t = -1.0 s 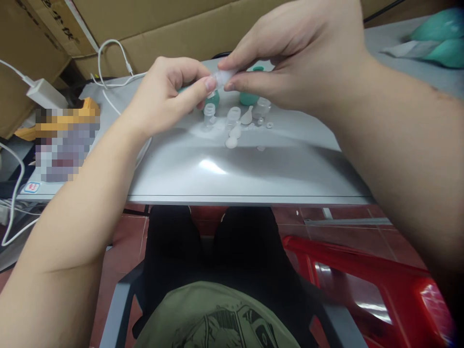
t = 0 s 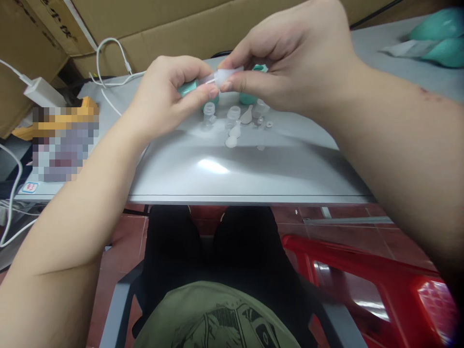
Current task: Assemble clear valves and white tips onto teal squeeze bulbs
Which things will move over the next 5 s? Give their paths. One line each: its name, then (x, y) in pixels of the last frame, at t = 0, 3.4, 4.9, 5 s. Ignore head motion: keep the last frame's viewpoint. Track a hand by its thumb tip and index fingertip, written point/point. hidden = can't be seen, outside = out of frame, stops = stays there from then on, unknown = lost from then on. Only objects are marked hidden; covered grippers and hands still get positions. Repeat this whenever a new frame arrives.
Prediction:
teal squeeze bulb with clear valve: (188, 88) (186, 115) stops
white cone tip: (227, 75) (174, 44) stops
white cone tip: (231, 140) (220, 144) (222, 85) (222, 82)
small translucent valve disc: (260, 147) hidden (234, 81) (233, 79)
left hand: (213, 90)/(214, 92) (218, 143)/(214, 146) (220, 98)/(207, 91) (222, 97)/(206, 92)

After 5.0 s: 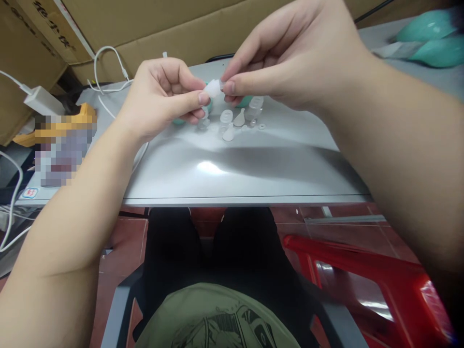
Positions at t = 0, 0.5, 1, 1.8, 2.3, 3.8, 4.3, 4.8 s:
white cone tip: (212, 89) (213, 82) (213, 84) (213, 81) (214, 83) (217, 92) (207, 117) (200, 140)
left hand: (213, 102)/(198, 98) (219, 91)/(197, 93) (220, 92)/(199, 91) (214, 88)/(201, 88) (214, 93)/(201, 89) (215, 100)/(219, 88) (210, 118)/(207, 109) (199, 145)/(202, 144)
right hand: (223, 91)/(222, 79) (218, 92)/(221, 77) (214, 94)/(223, 78) (209, 95)/(223, 79) (213, 91)/(224, 77) (221, 98)/(221, 86) (219, 89)/(210, 91) (215, 115)/(202, 123)

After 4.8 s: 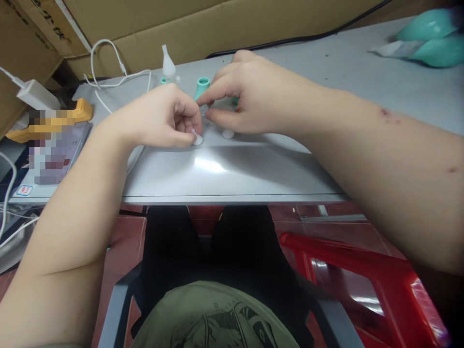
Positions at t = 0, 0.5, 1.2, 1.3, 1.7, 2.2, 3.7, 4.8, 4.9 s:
clear valve tube: (204, 114) (205, 115) (209, 92) (210, 90) (216, 79) (214, 83) (197, 50) (202, 80) (203, 80)
left hand: (196, 143)/(199, 142) (197, 149)/(199, 145) (194, 148)/(200, 144) (193, 147)/(199, 144) (190, 146)/(197, 143) (197, 152)/(199, 142) (227, 58)/(213, 45) (218, 85)/(226, 61) (219, 86)/(228, 59)
right hand: (213, 113)/(200, 120) (212, 115)/(201, 115) (225, 86)/(201, 89) (225, 83)/(200, 87) (226, 81)/(205, 73) (219, 86)/(213, 71) (217, 129)/(217, 135) (215, 82)/(217, 71) (215, 82)/(216, 73)

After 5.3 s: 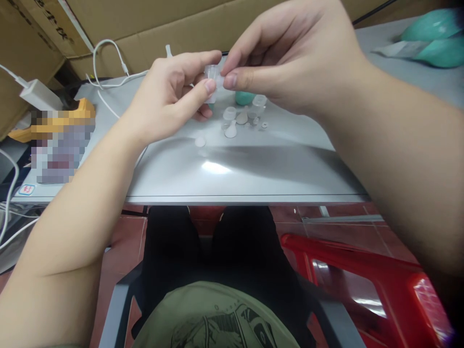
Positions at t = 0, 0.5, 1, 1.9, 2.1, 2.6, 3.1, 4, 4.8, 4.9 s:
white cone tip: (200, 140) (200, 140) (200, 140) (200, 140) (200, 140) (200, 140) (200, 140) (200, 140) (191, 151) (190, 152)
clear valve tube: (212, 81) (213, 84) (218, 84) (225, 92) (225, 91) (226, 89) (225, 86) (244, 56) stops
left hand: (231, 86)/(239, 64) (231, 88)/(246, 76) (225, 84)/(238, 90) (228, 99)/(235, 88) (230, 101)/(236, 86) (229, 96)/(238, 70) (222, 92)/(234, 60) (214, 93)/(221, 62) (194, 158)/(197, 146) (187, 161)/(191, 150)
right hand: (221, 84)/(223, 75) (216, 87)/(223, 78) (225, 101)/(213, 62) (218, 103)/(220, 91) (217, 103)/(221, 92) (215, 106)/(224, 90) (214, 103)/(225, 87) (233, 70)/(252, 47) (231, 76)/(257, 50) (232, 75)/(256, 50)

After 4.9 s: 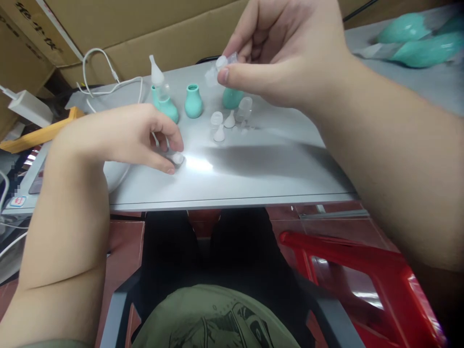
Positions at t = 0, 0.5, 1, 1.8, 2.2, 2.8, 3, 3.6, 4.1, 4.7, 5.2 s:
white cone tip: (178, 158) (185, 144) stops
clear valve tube: (220, 69) (224, 63) (228, 62) (237, 41) (228, 55) (215, 70) (215, 72) (208, 79) (209, 83) stops
teal squeeze bulb: (194, 102) (194, 102) (195, 100) (214, 83) (199, 86) (188, 85) (187, 91) (183, 97) stops
left hand: (173, 168)/(177, 157) (185, 154)/(190, 148) (196, 114)/(188, 111) (219, 76)/(206, 84) (211, 72)/(191, 83) (207, 88)/(200, 79) (208, 98)/(203, 91) (208, 104)/(211, 95) (207, 103)/(202, 92) (200, 104)/(201, 98) (201, 103)/(201, 97)
right hand: (208, 85)/(228, 63) (214, 79)/(235, 56) (216, 77)/(238, 51) (239, 44)/(251, 28) (231, 56)/(241, 41) (217, 65)/(226, 55) (216, 64)/(224, 57) (204, 78)/(216, 63) (208, 96)/(221, 68) (204, 98)/(215, 77) (200, 102)/(217, 79)

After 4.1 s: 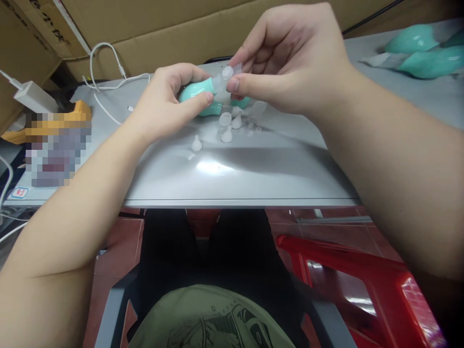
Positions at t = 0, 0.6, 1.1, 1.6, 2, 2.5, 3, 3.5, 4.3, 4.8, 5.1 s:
white cone tip: (196, 144) (196, 144) (196, 144) (196, 144) (196, 144) (196, 144) (196, 144) (196, 144) (201, 134) (214, 97) (223, 72)
clear valve tube: (225, 82) (225, 83) (222, 85) (223, 83) (223, 86) (222, 91) (219, 76) (198, 61) (197, 69) (195, 73) (199, 80)
teal squeeze bulb: (196, 94) (196, 94) (195, 95) (196, 92) (196, 93) (199, 99) (194, 93) (190, 103) (189, 108) (185, 112) (185, 108)
left hand: (219, 102)/(213, 91) (212, 103)/(213, 97) (212, 102)/(213, 97) (215, 101)/(215, 94) (211, 102)/(216, 96) (205, 108)/(216, 100) (218, 94)/(217, 95) (199, 75)/(201, 79) (213, 73)/(196, 85) (217, 74)/(198, 89) (218, 84)/(205, 92)
right hand: (222, 96)/(237, 68) (218, 97)/(230, 77) (214, 101)/(232, 79) (212, 103)/(233, 77) (210, 108)/(233, 81) (212, 117)/(227, 90) (206, 103)/(216, 75) (212, 114)/(214, 115) (203, 142)/(197, 140) (208, 96)/(204, 96) (214, 79)/(219, 62)

